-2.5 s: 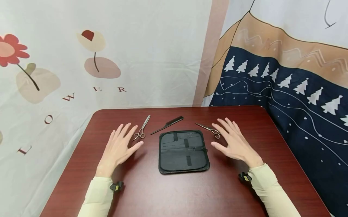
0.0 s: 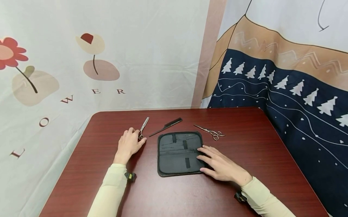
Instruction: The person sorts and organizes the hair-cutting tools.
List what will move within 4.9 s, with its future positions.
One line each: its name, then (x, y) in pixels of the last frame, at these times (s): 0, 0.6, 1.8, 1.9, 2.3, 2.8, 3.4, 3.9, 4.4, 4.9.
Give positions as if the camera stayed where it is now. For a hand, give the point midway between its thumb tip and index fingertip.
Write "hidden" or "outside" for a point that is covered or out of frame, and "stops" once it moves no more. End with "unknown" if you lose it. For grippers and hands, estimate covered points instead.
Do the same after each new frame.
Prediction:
silver thinning scissors: (142, 129) (142, 129) (140, 133) (140, 133) (141, 133) (143, 130) (152, 127) (165, 128) (171, 130) (171, 132)
left hand: (137, 138) (136, 138) (133, 141) (134, 141) (134, 142) (136, 139) (145, 136) (155, 139) (160, 138) (158, 140)
right hand: (195, 164) (195, 164) (195, 164) (195, 164) (195, 164) (195, 164) (195, 164) (195, 163) (195, 163) (197, 146)

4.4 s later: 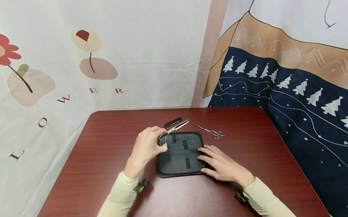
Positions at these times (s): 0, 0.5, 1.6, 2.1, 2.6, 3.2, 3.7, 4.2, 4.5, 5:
silver thinning scissors: (171, 131) (171, 134) (173, 139) (174, 139) (174, 140) (175, 140) (175, 140) (176, 139) stops
left hand: (160, 139) (158, 141) (161, 145) (161, 145) (161, 146) (162, 147) (163, 147) (164, 146) (164, 144) (166, 142)
right hand: (196, 165) (197, 147) (175, 139) (175, 140) (175, 142) (176, 140) (176, 140) (178, 138) stops

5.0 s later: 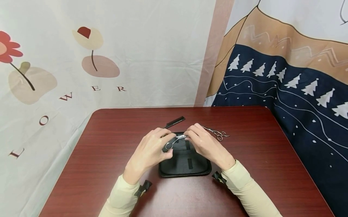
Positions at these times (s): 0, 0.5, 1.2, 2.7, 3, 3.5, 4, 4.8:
left hand: (168, 143) (173, 138) (170, 132) (171, 130) (173, 130) (172, 133) (171, 133) (169, 134)

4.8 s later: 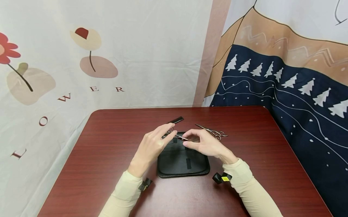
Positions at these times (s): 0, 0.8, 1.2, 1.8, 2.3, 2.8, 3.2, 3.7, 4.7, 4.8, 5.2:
silver thinning scissors: (178, 136) (176, 134) (171, 131) (162, 131) (156, 135) (154, 139) (154, 141) stops
left hand: (166, 134) (162, 132) (158, 130) (148, 130) (142, 136) (142, 141) (142, 143) (142, 144) stops
right hand: (178, 142) (178, 133) (182, 130) (187, 141) (189, 153) (191, 159) (194, 164) (196, 168) stops

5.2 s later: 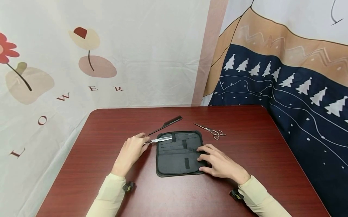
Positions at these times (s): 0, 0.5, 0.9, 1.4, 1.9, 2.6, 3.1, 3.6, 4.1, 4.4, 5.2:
silver thinning scissors: (155, 140) (155, 142) (157, 140) (163, 139) (166, 138) (170, 137) (171, 137) (175, 136) stops
left hand: (143, 143) (145, 144) (148, 142) (152, 140) (155, 139) (159, 138) (160, 138) (164, 138) stops

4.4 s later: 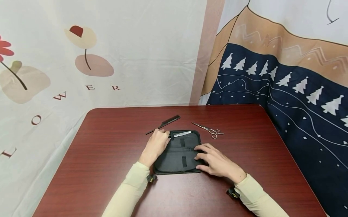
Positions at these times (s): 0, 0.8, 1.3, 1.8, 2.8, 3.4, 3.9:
left hand: (165, 138) (164, 137) (158, 145) (155, 159) (155, 163) stops

